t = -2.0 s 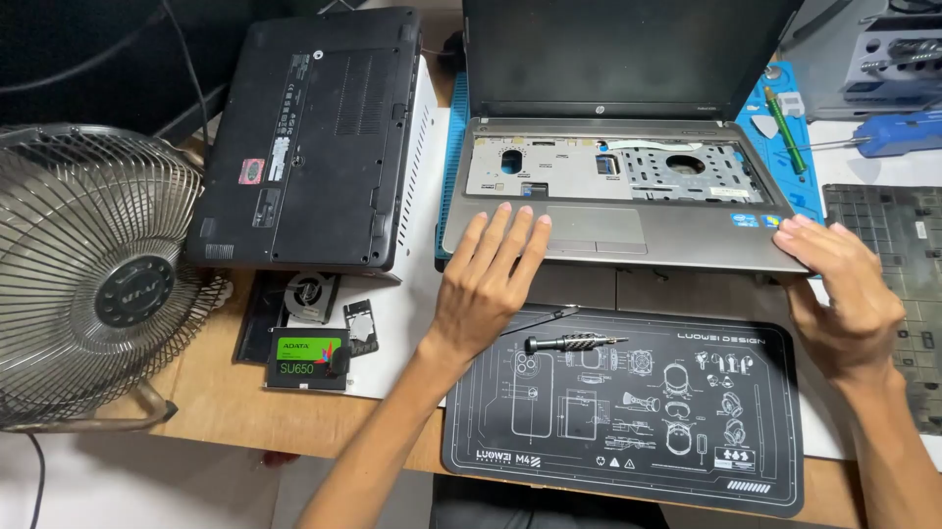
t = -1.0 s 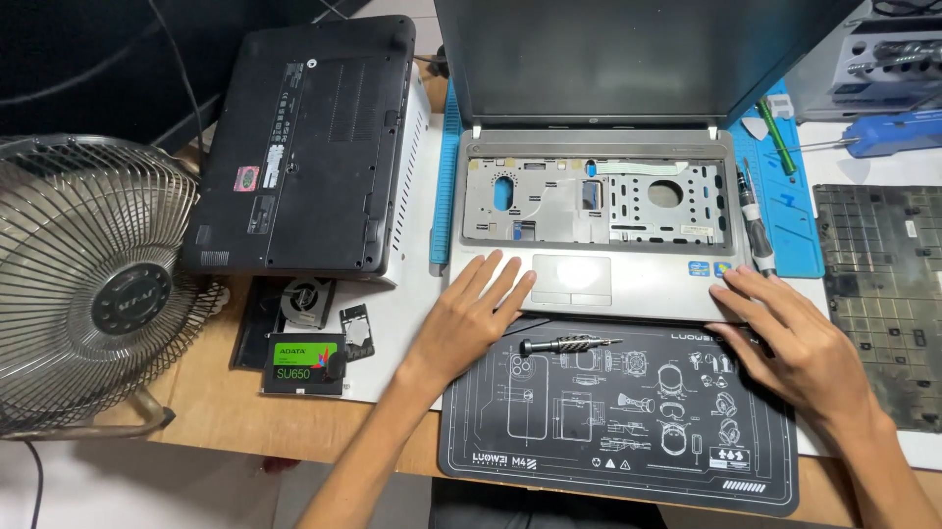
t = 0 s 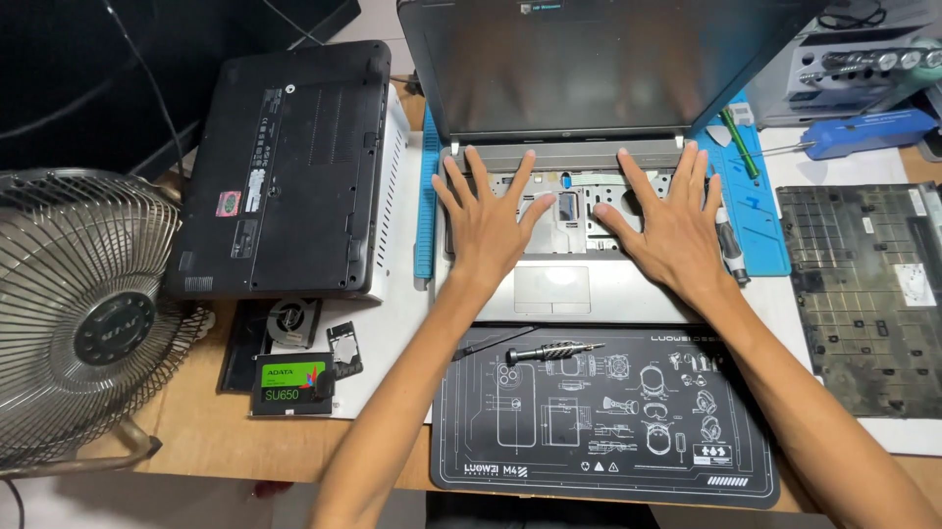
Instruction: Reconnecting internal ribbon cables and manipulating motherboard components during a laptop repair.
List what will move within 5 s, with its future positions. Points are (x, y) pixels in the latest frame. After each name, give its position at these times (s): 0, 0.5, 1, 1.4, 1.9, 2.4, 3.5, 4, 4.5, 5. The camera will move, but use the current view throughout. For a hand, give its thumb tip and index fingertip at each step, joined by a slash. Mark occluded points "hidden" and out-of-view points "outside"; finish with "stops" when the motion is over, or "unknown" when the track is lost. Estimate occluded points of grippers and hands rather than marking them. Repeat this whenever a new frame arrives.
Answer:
white ribbon cable with blue tab: (592, 179) (592, 179) (592, 179) (592, 179) (592, 179) (592, 179) (575, 173) (586, 152) (583, 155) (581, 162)
left hand: (551, 197)/(527, 153) (546, 195)/(526, 154) (542, 197)/(523, 151) (543, 197)/(524, 153) (530, 193)/(522, 160) (530, 202)/(523, 163) (551, 197)/(553, 169) (549, 204)/(569, 183) stops
right hand: (593, 205)/(623, 153) (600, 202)/(619, 155) (684, 151)/(692, 152) (677, 153)/(680, 158) (588, 179)/(589, 155) (563, 197)/(588, 153) (580, 198)/(590, 177) (596, 173)/(601, 160) (593, 173)/(596, 159) (591, 178)/(592, 165)

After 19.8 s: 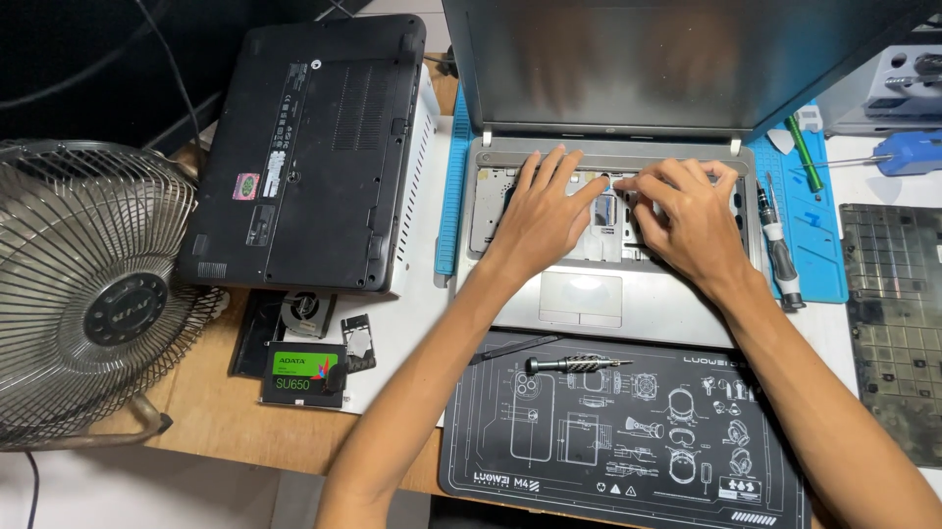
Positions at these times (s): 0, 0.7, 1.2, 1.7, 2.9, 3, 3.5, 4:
silver HP laptop: (611, 162) (611, 162) (611, 162) (611, 162) (611, 162) (617, 162) (617, 169) (632, 218)
white ribbon cable with blue tab: (617, 181) (616, 180) (611, 181) (635, 184) (635, 184) (635, 184) (635, 184) hidden
left hand: (584, 201)/(606, 184) (583, 202)/(606, 182) (580, 197)/(605, 172) (570, 194)/(586, 169) (467, 177)/(465, 155) (466, 178)/(466, 154) (457, 167)/(464, 151) (420, 225)/(427, 186)
right hand: (639, 198)/(625, 194) (639, 196)/(625, 193) (641, 197)/(629, 188) (668, 183)/(644, 173) (790, 21)/outside (784, 21)/outside (794, 22)/outside (742, 249)/(757, 239)

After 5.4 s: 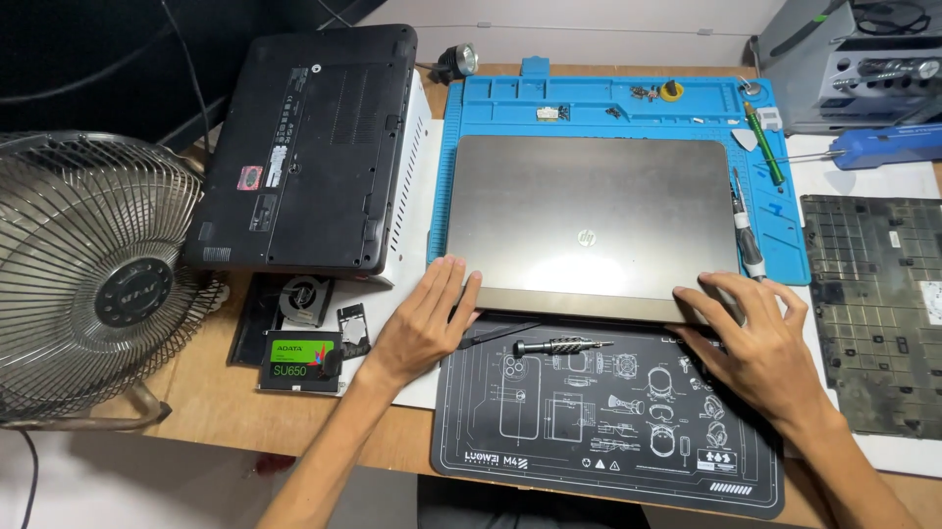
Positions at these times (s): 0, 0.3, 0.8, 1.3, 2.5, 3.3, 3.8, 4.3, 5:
silver HP laptop: (592, 228) (598, 213) (636, 153) (639, 98) (599, 206) (587, 221) stops
left hand: (481, 309)/(479, 276) (481, 278)/(473, 251) (481, 169)/(443, 119) (478, 114)/(449, 78) (488, 159)/(451, 150) (469, 206)/(447, 166) (465, 216)/(469, 175) (463, 219)/(465, 177) (496, 211)/(510, 190)
right hand: (683, 328)/(683, 293) (722, 288)/(728, 259) (761, 165)/(820, 121) (737, 139)/(860, 96) (724, 202)/(732, 195) (694, 207)/(723, 229) (690, 216)/(721, 206) (608, 252)/(603, 239) (612, 260)/(622, 252)

